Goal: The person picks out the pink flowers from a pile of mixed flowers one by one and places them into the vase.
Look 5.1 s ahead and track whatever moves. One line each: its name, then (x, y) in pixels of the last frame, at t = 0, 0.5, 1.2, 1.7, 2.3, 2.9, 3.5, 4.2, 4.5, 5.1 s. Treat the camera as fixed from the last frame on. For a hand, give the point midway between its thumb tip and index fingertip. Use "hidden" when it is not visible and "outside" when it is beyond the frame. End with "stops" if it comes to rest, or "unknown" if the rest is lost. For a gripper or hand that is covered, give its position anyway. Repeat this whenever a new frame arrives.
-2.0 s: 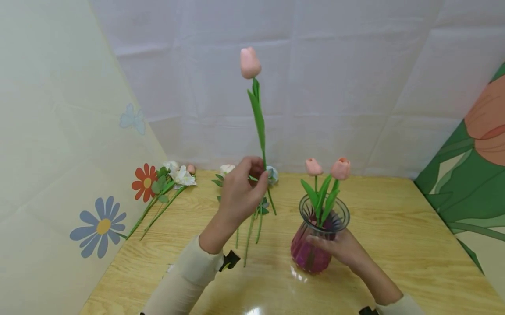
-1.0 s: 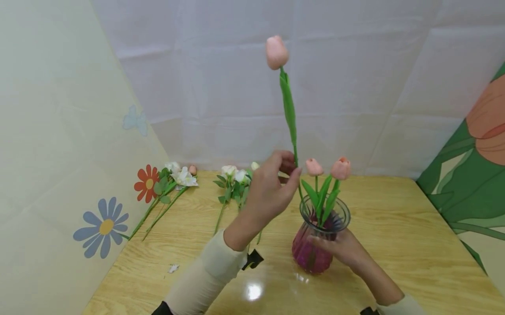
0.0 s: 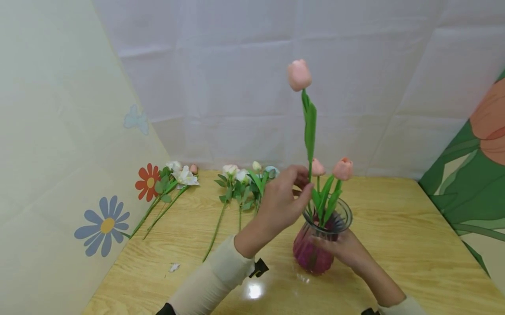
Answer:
pink tulip: (310, 145) (319, 157) (327, 170) (318, 199) (312, 197) stops
left hand: (322, 182) (328, 190) (331, 203) (323, 203) (299, 207) (260, 202) (230, 201) (192, 202) (179, 205) (166, 208)

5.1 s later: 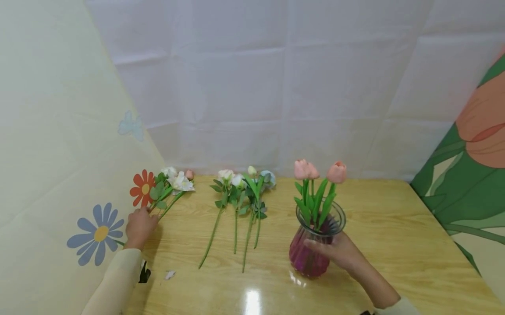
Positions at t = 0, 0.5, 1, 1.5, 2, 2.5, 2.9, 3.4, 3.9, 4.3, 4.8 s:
white rose with leaves: (156, 196) (156, 196) (157, 195) (158, 195) (159, 195) (159, 194) (161, 191) (166, 186) (176, 188) (188, 189) (207, 194)
left hand: (161, 214) (155, 215) (156, 219) (156, 219) (159, 220) (159, 219) (159, 216) (165, 208) (177, 210) (190, 212) (210, 216)

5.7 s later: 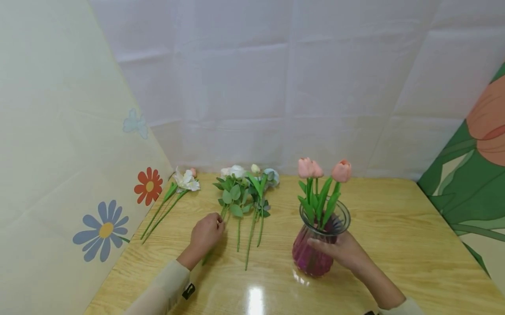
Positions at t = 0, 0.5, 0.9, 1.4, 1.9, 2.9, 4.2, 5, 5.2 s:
left hand: (233, 224) (225, 219) (210, 211) (195, 206) (179, 205) (172, 210) (174, 209) (181, 206) (185, 206)

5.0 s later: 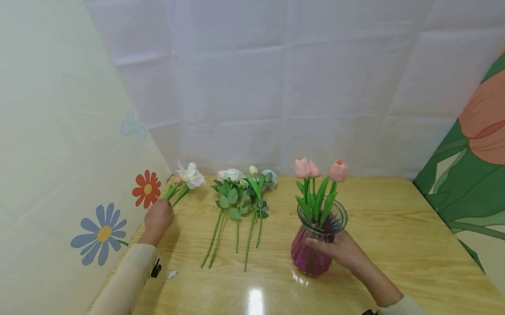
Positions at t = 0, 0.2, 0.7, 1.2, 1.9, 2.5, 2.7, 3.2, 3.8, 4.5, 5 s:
white lily: (181, 192) (185, 190) (194, 189) (209, 190) (227, 187) (238, 189) (238, 190) (238, 194) stops
left hand: (180, 208) (184, 208) (195, 209) (212, 208) (235, 205) (248, 205) (248, 206) (244, 206) (228, 205) (198, 208) (185, 210)

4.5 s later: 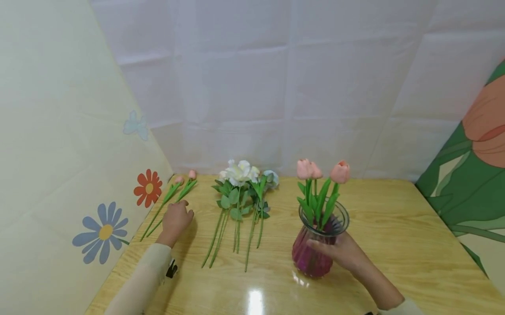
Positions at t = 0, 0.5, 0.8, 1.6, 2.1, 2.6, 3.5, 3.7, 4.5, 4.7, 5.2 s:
pink tulip: (181, 196) (181, 196) (181, 196) (179, 197) (180, 196) (180, 196) (181, 197) (182, 197) (179, 187) (179, 185) (182, 178)
left hand: (199, 208) (186, 210) (183, 213) (179, 214) (179, 216) (180, 215) (184, 213) (185, 213) (185, 208) (186, 205) (192, 194)

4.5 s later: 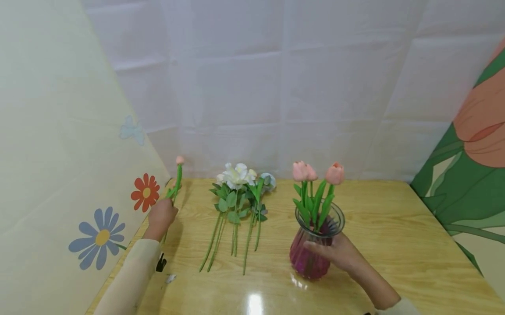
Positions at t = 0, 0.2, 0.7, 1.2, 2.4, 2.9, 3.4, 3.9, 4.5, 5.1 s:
pink tulip: (176, 191) (176, 189) (179, 182) (183, 177) (205, 170) (216, 166) (224, 161) (231, 154) (239, 147) (260, 142)
left hand: (183, 212) (184, 208) (189, 198) (196, 194) (222, 186) (233, 182) (241, 180) (250, 175) (261, 170) (284, 171)

